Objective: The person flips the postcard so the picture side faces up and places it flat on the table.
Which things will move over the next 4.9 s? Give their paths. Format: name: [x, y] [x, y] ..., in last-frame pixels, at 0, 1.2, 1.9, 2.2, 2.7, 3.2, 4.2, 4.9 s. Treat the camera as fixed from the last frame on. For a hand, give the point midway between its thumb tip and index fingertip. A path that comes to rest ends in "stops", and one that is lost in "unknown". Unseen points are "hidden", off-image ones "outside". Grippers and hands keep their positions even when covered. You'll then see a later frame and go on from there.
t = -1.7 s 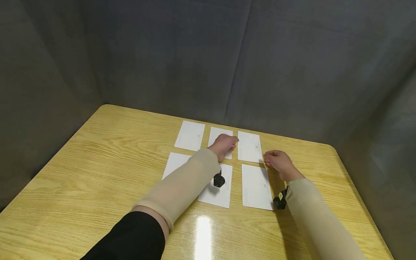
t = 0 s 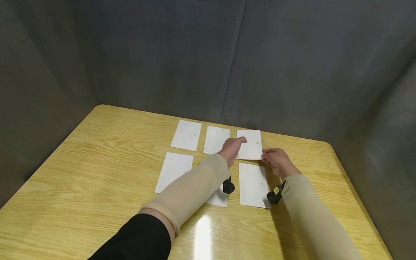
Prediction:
blue postcard with white back: [250, 144] [252, 142] [247, 145] [244, 144] [246, 146] [259, 135] [250, 140] [247, 144]
left hand: [243, 142] [242, 140] [242, 133] [241, 132] [241, 132] [240, 131] [233, 130] [232, 131]
right hand: [258, 153] [260, 153] [253, 157] [250, 156] [250, 156] [256, 153] [265, 152] [260, 154]

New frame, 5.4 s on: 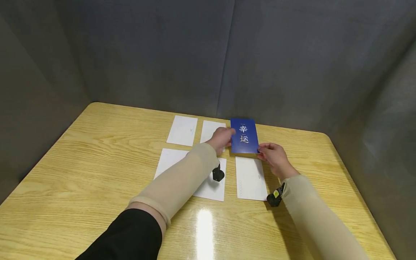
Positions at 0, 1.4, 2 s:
left hand: [234, 133] [238, 135] [228, 123]
right hand: [256, 147] [258, 150] [249, 142]

